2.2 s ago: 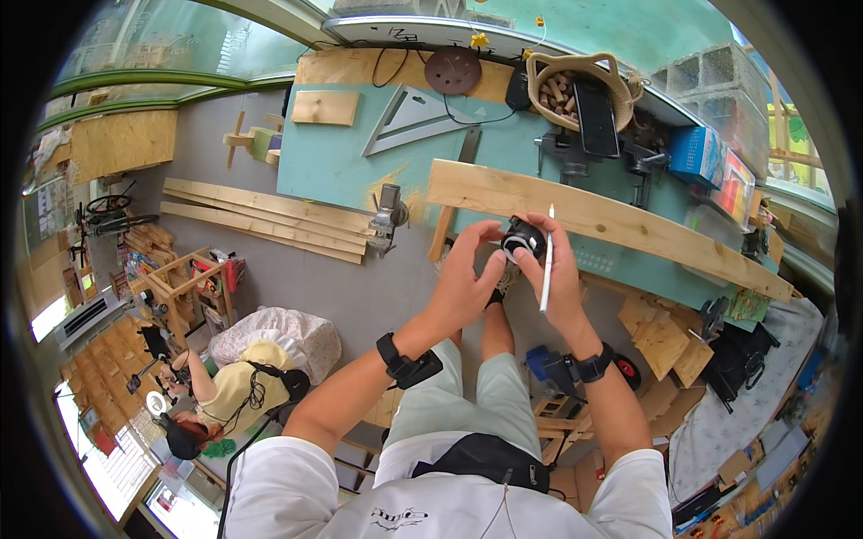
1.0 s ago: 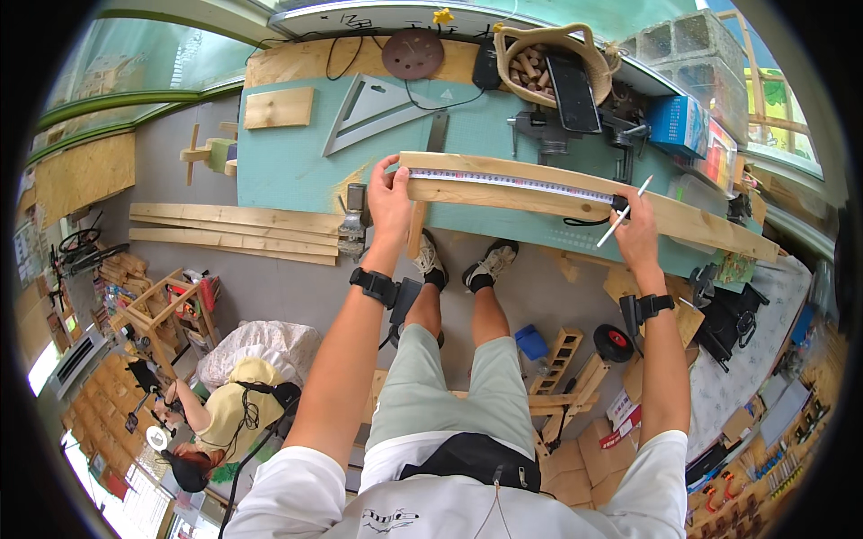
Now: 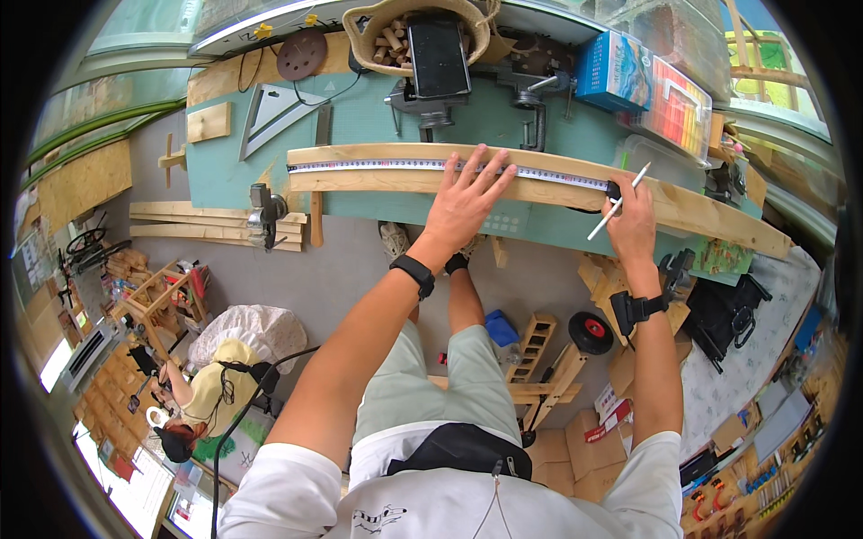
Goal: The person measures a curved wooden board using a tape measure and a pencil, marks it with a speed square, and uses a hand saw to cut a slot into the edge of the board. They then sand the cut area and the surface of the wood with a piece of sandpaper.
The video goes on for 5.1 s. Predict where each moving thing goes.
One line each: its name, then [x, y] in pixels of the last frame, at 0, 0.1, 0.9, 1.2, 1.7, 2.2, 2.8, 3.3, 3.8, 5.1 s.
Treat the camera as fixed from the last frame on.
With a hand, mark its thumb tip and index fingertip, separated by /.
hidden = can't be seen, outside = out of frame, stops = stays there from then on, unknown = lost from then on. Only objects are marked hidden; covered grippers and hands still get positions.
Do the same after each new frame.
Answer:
black tape measure: [614, 191] [613, 190] [635, 192] [635, 192] [635, 192] [635, 192] [623, 198] [551, 188] [487, 218] [599, 225]
white pencil: [619, 201] [618, 199] [617, 206] [622, 200] [620, 200] [619, 198] [617, 222] [554, 216] [505, 254] [547, 288]
gray metal speed square: [274, 115] [274, 115] [274, 115] [274, 115] [274, 115] [274, 115] [274, 115] [274, 115] [274, 115] [250, 102]
left hand: [490, 198]/[515, 166] [497, 192]/[534, 166] [517, 184]/[565, 170] [518, 184]/[565, 171] [518, 184]/[565, 172] [518, 185]/[565, 172] [515, 185]/[563, 174] [438, 188]/[484, 167] [430, 218]/[451, 190] [225, 89]/[225, 83]
right hand: [607, 201]/[612, 177] [611, 200]/[616, 177] [589, 159]/[582, 164] [586, 162]/[583, 175] [584, 162]/[582, 175] [583, 162]/[580, 174] [614, 197]/[619, 182] [544, 193]/[555, 171] [484, 226]/[495, 203] [545, 255]/[542, 249]

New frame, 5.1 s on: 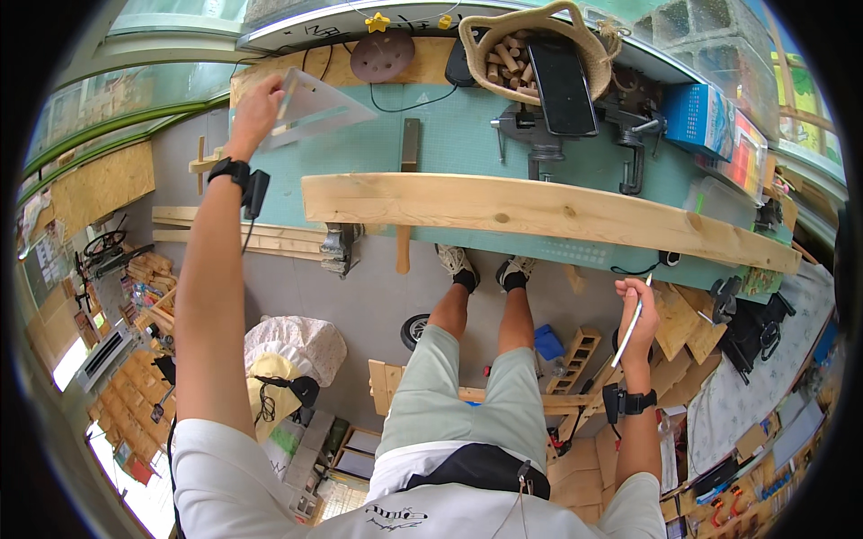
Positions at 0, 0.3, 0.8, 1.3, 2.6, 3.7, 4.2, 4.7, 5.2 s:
long wooden board: [546, 209] [546, 209] [546, 209] [546, 209] [546, 209] [556, 187] [488, 233] [428, 215] [428, 210]
white pencil: [632, 321] [634, 282] [635, 252] [625, 246] [618, 312] hidden hidden hidden hidden
gray metal speed square: [310, 108] [384, 175] [564, 223] [564, 226] [562, 226] [512, 238] [502, 225] stops
left hand: [285, 91]/[283, 84] [361, 112]/[383, 94] [558, 188]/[573, 177] [564, 187]/[567, 177] [560, 187]/[568, 175] [478, 238]/[469, 222] [343, 264]/[325, 240] [274, 249]/[261, 243] [290, 247]/[287, 240]
right hand: [633, 289]/[629, 283] [630, 253]/[632, 236] [620, 222]/[617, 207] [608, 220]/[607, 207] [610, 291]/[611, 278] [657, 234]/[649, 221] [610, 299]/[585, 266] [557, 283]/[534, 254] [562, 289]/[544, 258]

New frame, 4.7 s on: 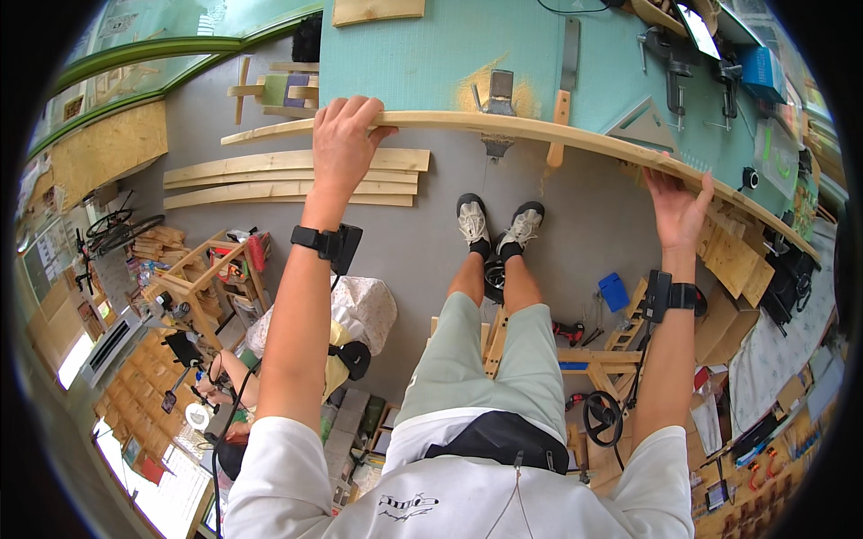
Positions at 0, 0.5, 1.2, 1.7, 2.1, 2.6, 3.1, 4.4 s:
long wooden board: [539, 131] [533, 131] [608, 152] [613, 157] [567, 144] [539, 137] [532, 135] [538, 147]
wooden-handled hand saw: [565, 92] [565, 92] [565, 92] [565, 92] [565, 92] [565, 92] [565, 92] [577, 293]
left hand: [393, 127]/[380, 114] [419, 124]/[419, 113] [434, 127]/[443, 115] [433, 126]/[443, 114] [435, 127]/[449, 115] [431, 126]/[448, 117] [440, 122]/[453, 115] [477, 113]/[478, 85]
right hand: [709, 173]/[673, 157] [709, 181]/[678, 162] [696, 174]/[669, 166] [694, 176]/[669, 171] [695, 179]/[671, 165] [618, 187]/[606, 175] [481, 151]/[477, 147] [543, 317]/[549, 298]

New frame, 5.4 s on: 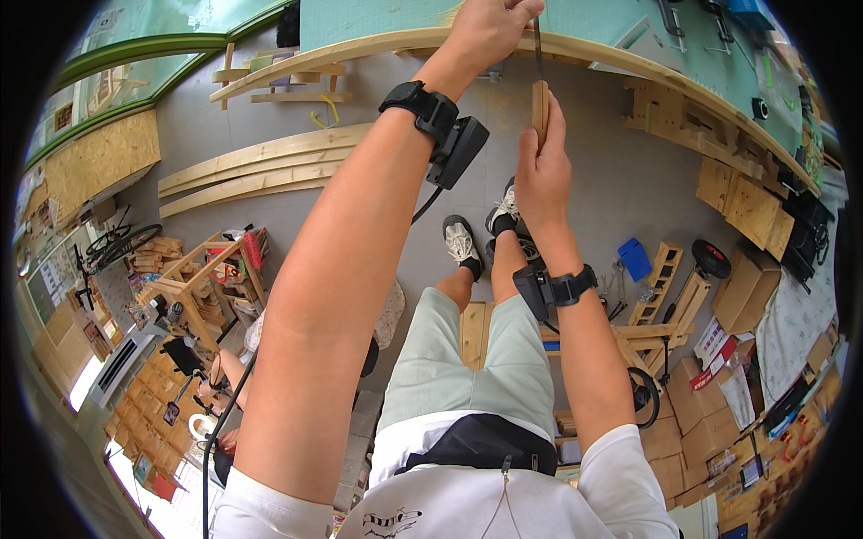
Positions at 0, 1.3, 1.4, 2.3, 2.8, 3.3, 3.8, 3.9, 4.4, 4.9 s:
wooden-handled hand saw: [539, 81] [541, 102] [543, 104] [541, 55] [543, 62] [542, 115] [539, 61] [542, 63] [541, 109] [538, 42]
left hand: [536, 6]/outside [544, 113]/[554, 135] [546, 125]/[555, 146] [548, 78]/[559, 101] [547, 86]/[555, 107] [550, 129]/[556, 149] [549, 89]/[558, 111] [551, 87]/[559, 109] [548, 124]/[558, 141] [545, 56]/[557, 77]
right hand: [529, 125]/[546, 99] [526, 151]/[539, 131] [519, 164]/[538, 138] [558, 108]/[534, 109] [544, 119]/[528, 118] [547, 153]/[533, 142] [549, 117]/[528, 114] [547, 111]/[526, 112] [550, 148]/[526, 153] [548, 77]/[521, 92]

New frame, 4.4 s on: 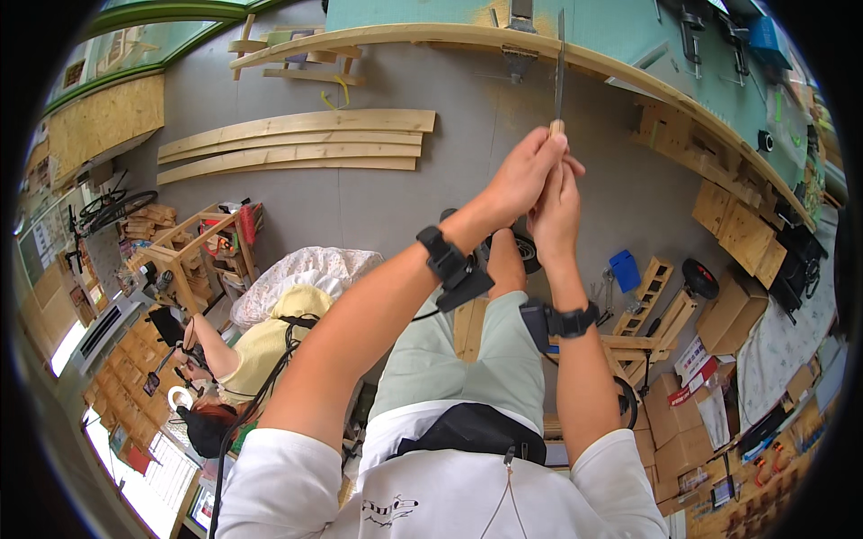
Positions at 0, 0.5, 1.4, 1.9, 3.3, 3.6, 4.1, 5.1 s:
wooden-handled hand saw: [558, 115] [562, 50] [553, 133] [558, 107] [562, 68] [553, 107] [558, 62] [553, 86]
left hand: [561, 129]/[568, 146] [566, 64]/[574, 85] [557, 142]/[561, 158] [560, 118]/[565, 138] [563, 78]/[572, 104] [556, 115]/[562, 140] [559, 83]/[566, 110] [555, 102]/[561, 129]
right hand: [560, 152]/[535, 154] [566, 85]/[538, 95] [560, 165]/[533, 160] [560, 144]/[541, 137] [561, 107]/[545, 110] [554, 144]/[541, 140] [554, 111]/[540, 114] [554, 120]/[543, 113]

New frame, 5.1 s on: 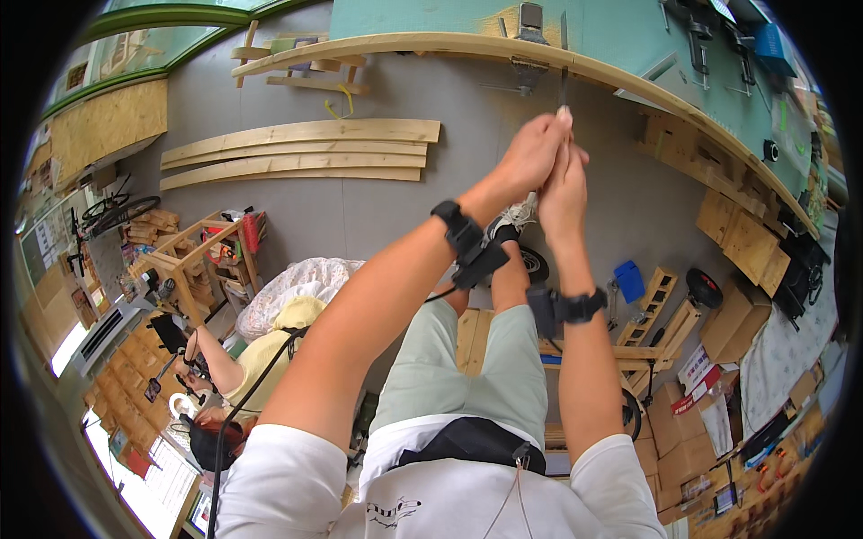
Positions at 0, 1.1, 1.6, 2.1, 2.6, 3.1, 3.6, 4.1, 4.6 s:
wooden-handled hand saw: [565, 101] [566, 91] [560, 111] [560, 127] [561, 100] [561, 105] [684, 75] outside outside
left hand: [567, 118]/[572, 145] [566, 112]/[571, 141] [565, 121]/[568, 149] [563, 128]/[566, 156] [558, 113]/[563, 140] [558, 128]/[558, 142] [506, 129]/[507, 119] [470, 72]/[471, 47] [465, 73]/[469, 52]
right hand: [566, 135]/[553, 128] [563, 141]/[553, 134] [559, 146]/[550, 141] [556, 155]/[545, 154] [554, 139]/[537, 146] [559, 143]/[535, 151] [673, 130]/[673, 126] [633, 14]/[630, 5] [707, 148]/[684, 151]

